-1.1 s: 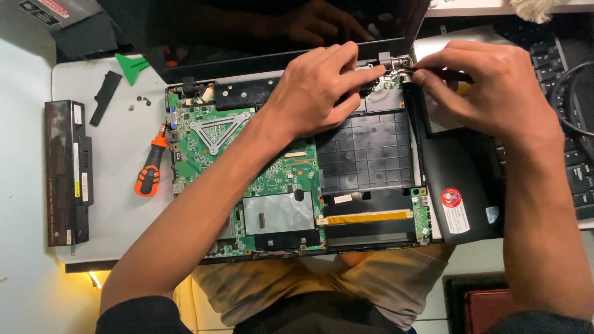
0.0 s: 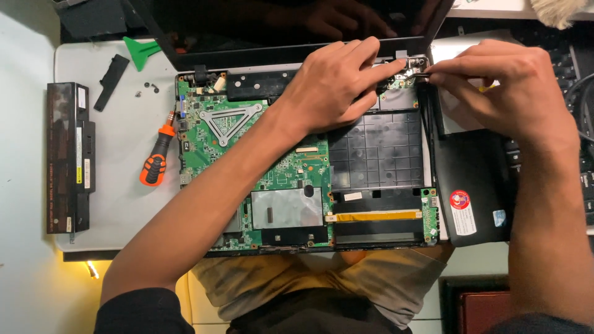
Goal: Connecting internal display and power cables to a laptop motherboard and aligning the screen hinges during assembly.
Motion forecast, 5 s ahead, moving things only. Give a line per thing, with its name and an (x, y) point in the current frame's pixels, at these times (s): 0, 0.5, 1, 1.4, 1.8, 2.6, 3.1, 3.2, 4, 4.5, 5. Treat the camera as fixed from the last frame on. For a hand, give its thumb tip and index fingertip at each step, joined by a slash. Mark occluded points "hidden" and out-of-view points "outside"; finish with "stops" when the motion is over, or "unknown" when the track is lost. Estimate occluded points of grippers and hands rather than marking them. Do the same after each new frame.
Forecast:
black metal tweezers: (447, 76) (444, 75) (446, 76) (453, 73) (447, 75) (450, 75) (445, 78) (444, 78) (461, 65) (472, 52) (472, 52)
left hand: (374, 89)/(399, 58) (374, 95)/(399, 65) (376, 97)/(408, 67) (374, 94)/(405, 65) (375, 95)/(405, 67) (374, 86)/(388, 68) (374, 98)/(394, 78) (373, 101)/(394, 78) (375, 100)/(395, 78) (371, 102)/(395, 79) (372, 88)/(390, 69)
right hand: (433, 80)/(432, 75) (428, 79)/(426, 75) (429, 82)/(427, 72) (438, 79)/(438, 65) (433, 77)/(433, 69) (434, 80)/(434, 68) (432, 79)/(431, 72) (432, 79)/(432, 73) (442, 66)/(445, 55) (454, 46)/(456, 39) (451, 46)/(453, 39)

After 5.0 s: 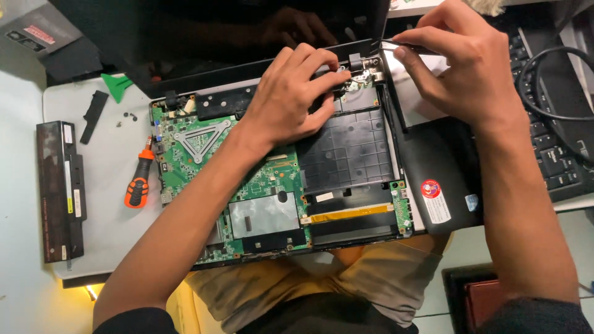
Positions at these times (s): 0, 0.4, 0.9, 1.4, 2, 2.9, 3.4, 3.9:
black metal tweezers: (418, 48) (411, 59) (403, 61) (403, 65) (398, 71) (386, 77) (377, 74) (375, 78)
left hand: (332, 93)/(344, 73) (330, 99)/(343, 76) (339, 98)/(341, 74) (344, 96)/(340, 83) (339, 85)/(346, 80) (334, 103)/(341, 81) (324, 90)/(327, 93) (325, 92)/(343, 70)
right hand: (398, 45)/(398, 39) (391, 58)/(396, 53) (386, 54)/(384, 53) (381, 59)/(380, 55) (382, 71)/(378, 66) (370, 78)/(364, 74) (368, 80)/(358, 73) (365, 81)/(357, 77)

